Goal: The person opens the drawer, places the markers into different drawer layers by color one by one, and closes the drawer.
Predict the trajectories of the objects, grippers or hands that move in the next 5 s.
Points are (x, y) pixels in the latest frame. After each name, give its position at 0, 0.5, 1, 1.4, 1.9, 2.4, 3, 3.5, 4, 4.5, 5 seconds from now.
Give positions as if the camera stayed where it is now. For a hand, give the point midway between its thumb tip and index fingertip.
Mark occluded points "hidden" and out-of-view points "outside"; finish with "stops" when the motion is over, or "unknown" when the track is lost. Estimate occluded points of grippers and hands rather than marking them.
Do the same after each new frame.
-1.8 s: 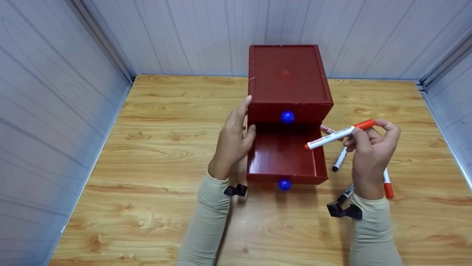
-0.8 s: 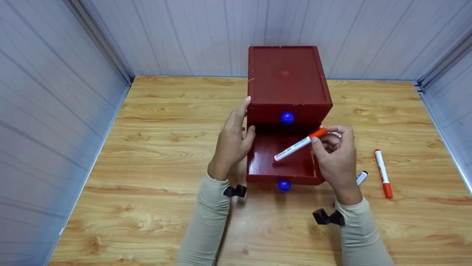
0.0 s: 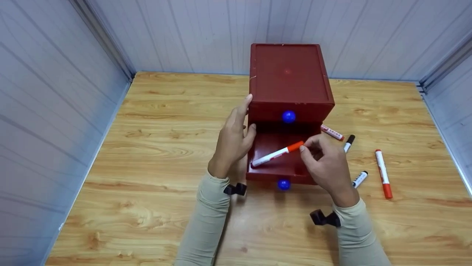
red-capped white marker: (278, 154) (286, 173) stops
right hand: (302, 146) (299, 146) (321, 139) (332, 143) (362, 144) (377, 156) (383, 163) (383, 166) (382, 162) stops

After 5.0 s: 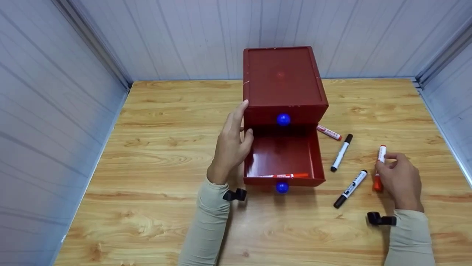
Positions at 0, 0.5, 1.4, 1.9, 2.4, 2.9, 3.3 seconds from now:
red-capped white marker: (380, 168) (376, 163) (361, 150) (355, 137) (350, 136) (349, 135) (346, 137)
right hand: (380, 158) (378, 153) (363, 140) (358, 127) (356, 123) (361, 120) (361, 119)

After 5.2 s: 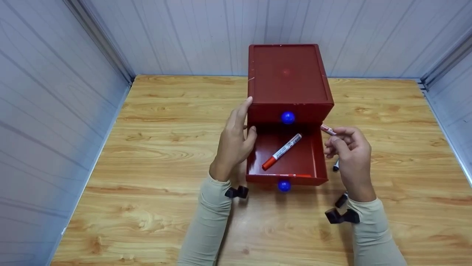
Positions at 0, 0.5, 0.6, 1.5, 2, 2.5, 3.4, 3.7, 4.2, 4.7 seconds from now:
red-capped white marker: (324, 129) (324, 129) (324, 129) (325, 128) (325, 128) (325, 128) (326, 131) (329, 133) (333, 138) (336, 137)

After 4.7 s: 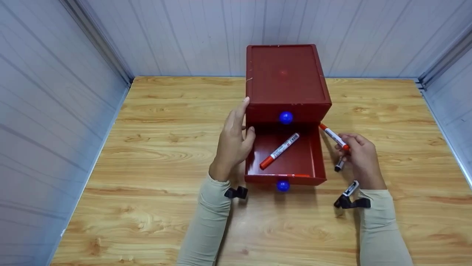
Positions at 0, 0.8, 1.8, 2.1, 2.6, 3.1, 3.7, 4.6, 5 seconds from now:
red-capped white marker: (334, 137) (338, 129) (334, 131) (336, 129) (326, 128) (289, 139) (278, 167) (275, 171) (275, 171)
right hand: (337, 135) (340, 128) (336, 133) (337, 135) (322, 145) (294, 159) (288, 164) (287, 166) (287, 173)

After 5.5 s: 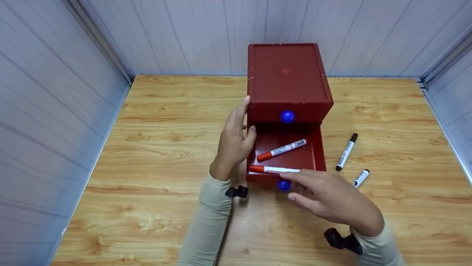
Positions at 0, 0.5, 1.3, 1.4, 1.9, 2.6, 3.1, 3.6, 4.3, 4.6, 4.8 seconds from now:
red-capped white marker: (282, 150) (282, 150) (282, 147) (282, 143) (282, 135) (276, 124) hidden hidden hidden hidden hidden
red-capped white marker: (277, 170) (277, 170) (278, 166) (277, 162) (279, 152) (278, 138) hidden hidden hidden hidden hidden
red drawer with blue knob: (285, 155) (286, 155) (286, 151) (286, 148) (287, 142) (287, 136) (285, 134) (285, 129) stops
right hand: (282, 186) (281, 192) (280, 186) (281, 183) (280, 169) (277, 151) (276, 144) (278, 138) (280, 136) (279, 133) (280, 126)

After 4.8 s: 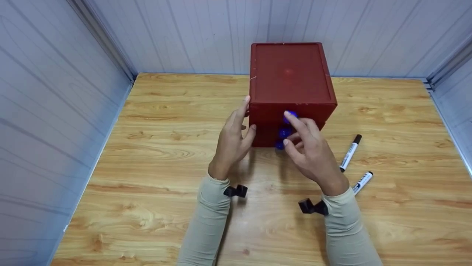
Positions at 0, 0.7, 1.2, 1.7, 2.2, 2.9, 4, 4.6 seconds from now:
red drawer with blue knob: (291, 114) (292, 118) (294, 126) (293, 130) (293, 133) (294, 137) stops
right hand: (282, 127) (286, 128) (290, 142) (288, 154) (288, 163) (288, 175) (342, 162) (350, 147)

